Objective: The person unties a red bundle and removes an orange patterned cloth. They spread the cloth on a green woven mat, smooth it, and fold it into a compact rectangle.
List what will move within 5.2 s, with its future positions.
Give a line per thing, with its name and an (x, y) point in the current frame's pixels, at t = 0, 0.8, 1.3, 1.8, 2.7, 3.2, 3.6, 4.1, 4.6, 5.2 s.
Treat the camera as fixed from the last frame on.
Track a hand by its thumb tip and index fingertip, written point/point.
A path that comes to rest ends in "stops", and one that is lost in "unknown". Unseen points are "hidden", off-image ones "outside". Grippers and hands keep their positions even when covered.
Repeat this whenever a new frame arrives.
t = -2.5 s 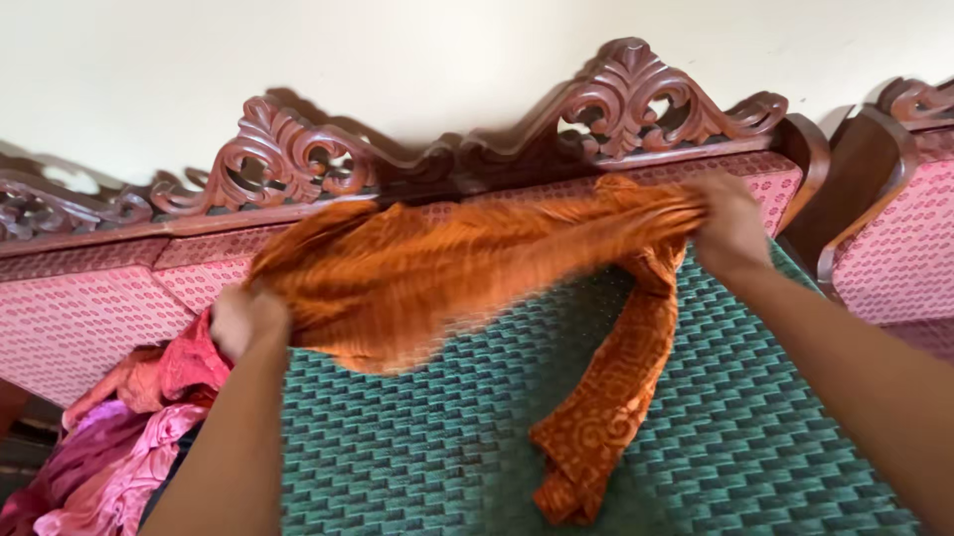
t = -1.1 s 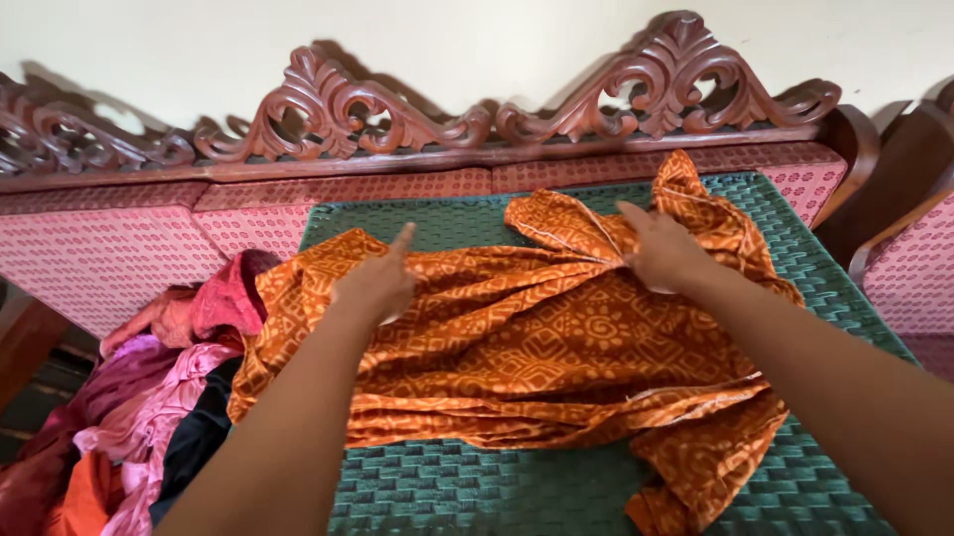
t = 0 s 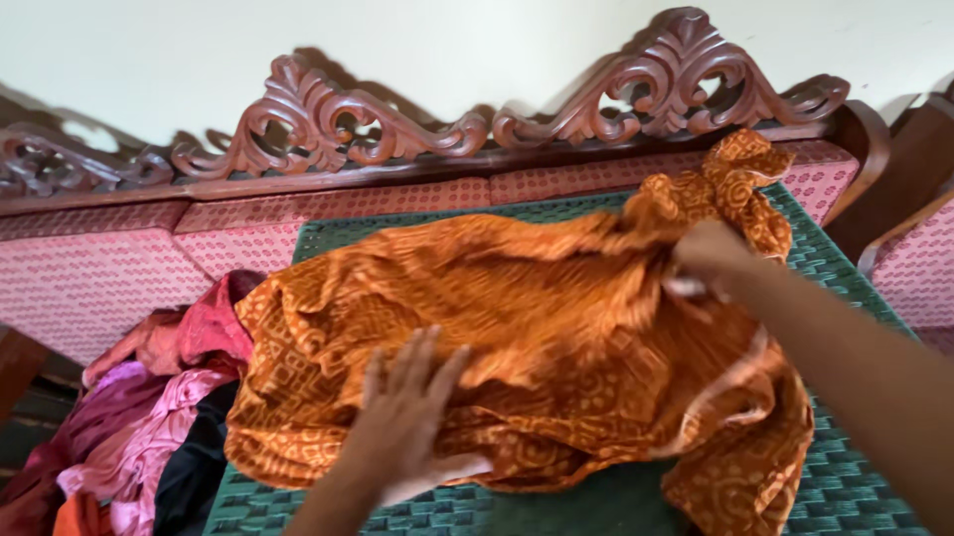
orange patterned garment: (529, 342) (540, 315) (552, 335) (550, 332) (584, 312) (593, 332) (646, 388) (641, 367) (642, 352) (624, 359)
left hand: (494, 464)/(468, 349) (536, 349)/(541, 347) (415, 261)/(440, 278) (354, 313)/(341, 280) (545, 303)/(536, 298) (449, 234)/(481, 241) (583, 213)/(584, 215) (503, 269)/(518, 286) (544, 373)/(567, 369) (572, 254)/(560, 245)
right hand: (666, 259)/(660, 257) (574, 338)/(571, 294) (639, 335)/(638, 322) (728, 337)/(690, 332) (608, 369)/(574, 348) (711, 386)/(668, 353) unknown

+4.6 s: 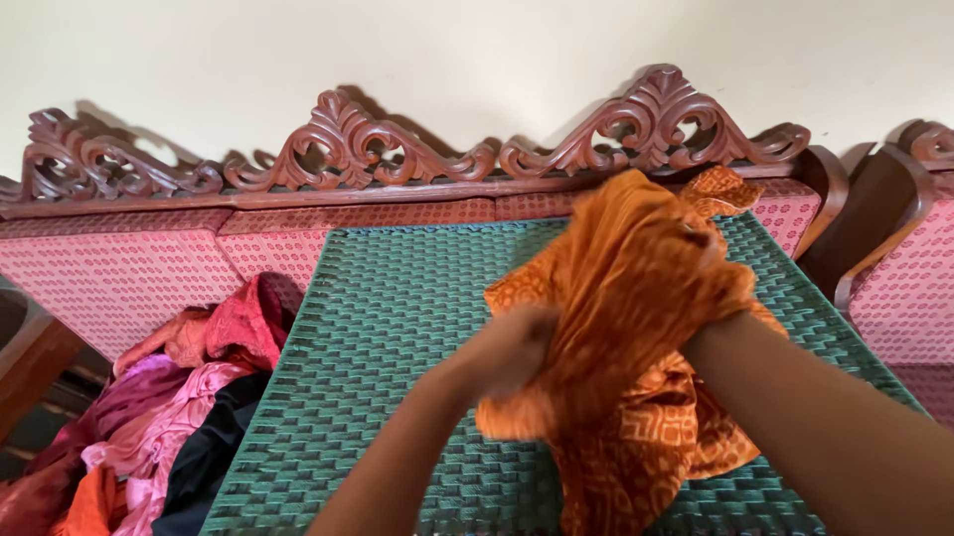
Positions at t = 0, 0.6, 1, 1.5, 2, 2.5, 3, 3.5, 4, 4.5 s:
orange patterned garment: (626, 328) (608, 330) (621, 334) (613, 321) (616, 334) (592, 328) (580, 324) (626, 296) (591, 316) (589, 327)
left hand: (539, 345)/(560, 345) (565, 237)/(555, 232) (534, 416)/(537, 409) (583, 304)/(606, 284) (506, 238)/(516, 271) (358, 211)/(371, 234) (424, 238)/(404, 246) (638, 319)/(612, 342) (696, 425)/(654, 436) (485, 210)/(528, 235)

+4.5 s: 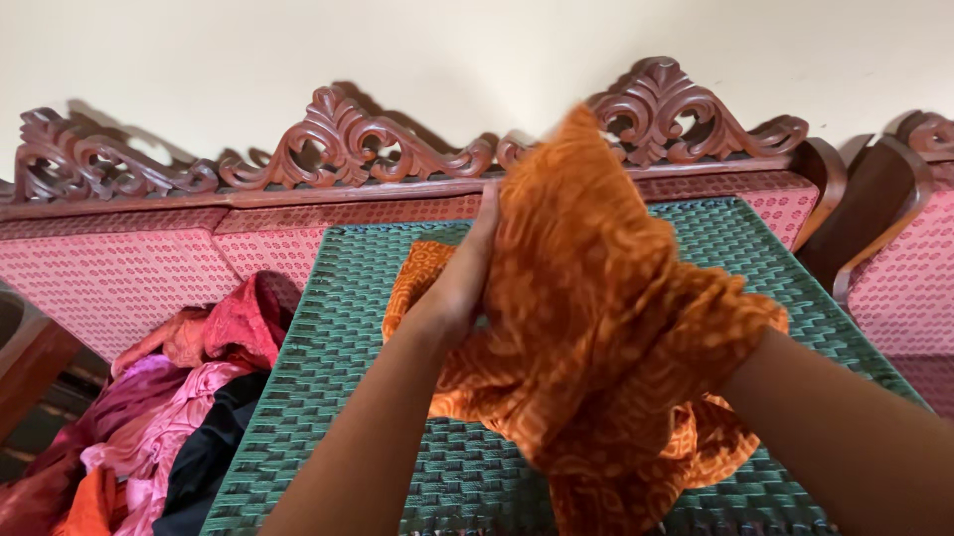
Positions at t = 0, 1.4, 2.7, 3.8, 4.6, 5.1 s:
orange patterned garment: (589, 328) (585, 317) (587, 341) (584, 304) (606, 310) (609, 274)
left hand: (482, 212)/(526, 236) (451, 196)/(450, 187) (533, 265)/(542, 242) (513, 272)/(485, 214) (423, 229)/(413, 219) (561, 314)/(575, 279)

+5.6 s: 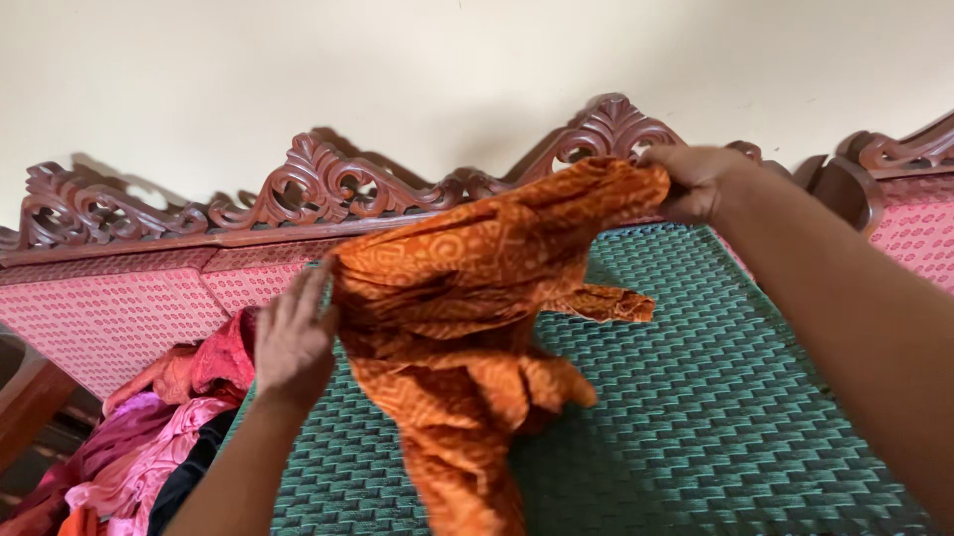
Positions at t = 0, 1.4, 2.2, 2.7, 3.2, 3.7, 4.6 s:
orange patterned garment: (470, 305) (516, 305) (513, 310) (504, 259) (505, 293) (483, 306) (500, 303)
left hand: (319, 325)/(330, 324) (475, 327)/(435, 257) (379, 311)/(372, 334) (281, 245)/(305, 229) (482, 278)/(442, 250) (422, 286)/(431, 288) (494, 223)/(483, 228)
right hand: (636, 156)/(624, 169) (584, 140)/(560, 155) (590, 191)/(581, 205) (680, 142)/(642, 153) (610, 124)/(597, 126) (578, 221)/(620, 203) (632, 196)/(629, 154)

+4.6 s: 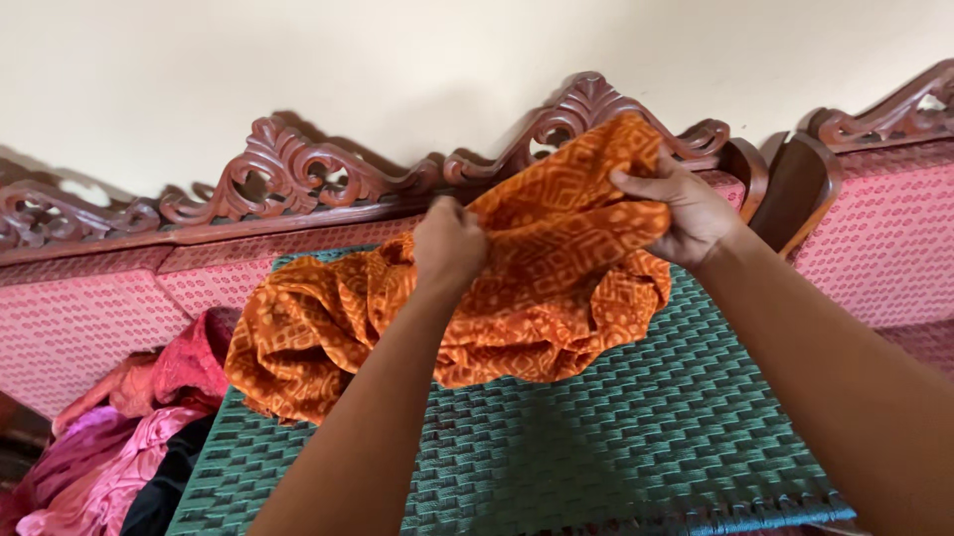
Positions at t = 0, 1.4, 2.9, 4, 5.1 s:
orange patterned garment: (484, 290) (426, 303) (516, 302) (493, 303) (388, 285)
left hand: (474, 207)/(461, 213) (521, 295)/(503, 208) (509, 296)/(529, 310) (399, 243)/(399, 282) (266, 307)/(227, 309)
right hand: (617, 175)/(612, 131) (544, 313)/(529, 286) (494, 254)/(481, 245) (483, 233)/(474, 228) (543, 214)/(507, 203)

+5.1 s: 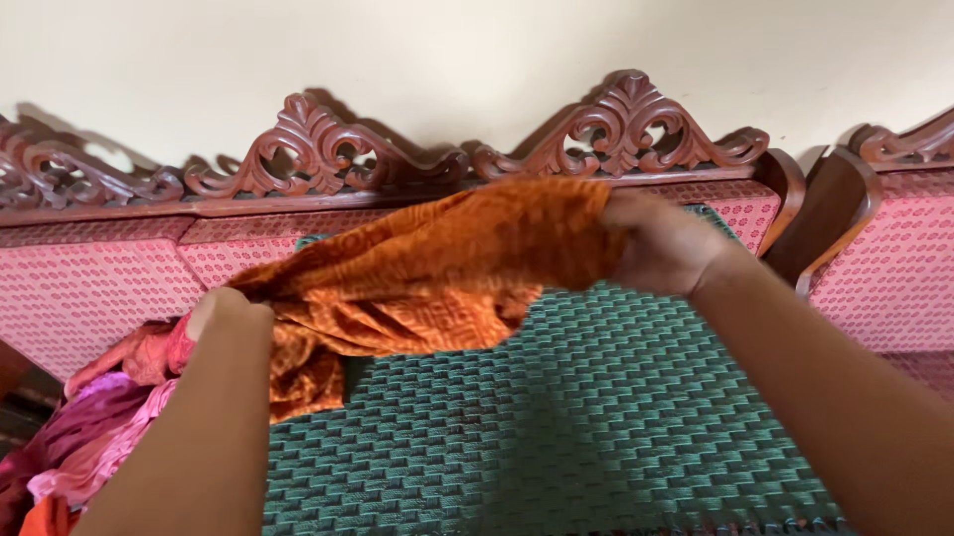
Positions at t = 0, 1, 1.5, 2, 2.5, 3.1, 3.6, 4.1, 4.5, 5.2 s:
orange patterned garment: (417, 275) (362, 290) (353, 275) (387, 314) (358, 301) (385, 297) (403, 281) (398, 294) (410, 283) (408, 281)
left hand: (288, 289)/(247, 289) (380, 268)/(420, 260) (269, 249)/(329, 231) (285, 408)/(317, 349) (438, 232)/(406, 189) (357, 171)/(412, 164) (382, 230)/(441, 201) (497, 269)/(491, 255) (528, 289)/(545, 260) (512, 236)/(532, 227)
right hand: (592, 214)/(551, 200) (467, 215)/(455, 206) (496, 244)/(480, 240) (545, 186)/(553, 168) (459, 205)/(499, 204) (461, 235)/(458, 243) (501, 327)/(493, 318) (489, 227)/(482, 219) (501, 227)/(494, 223) (483, 235)/(476, 229)

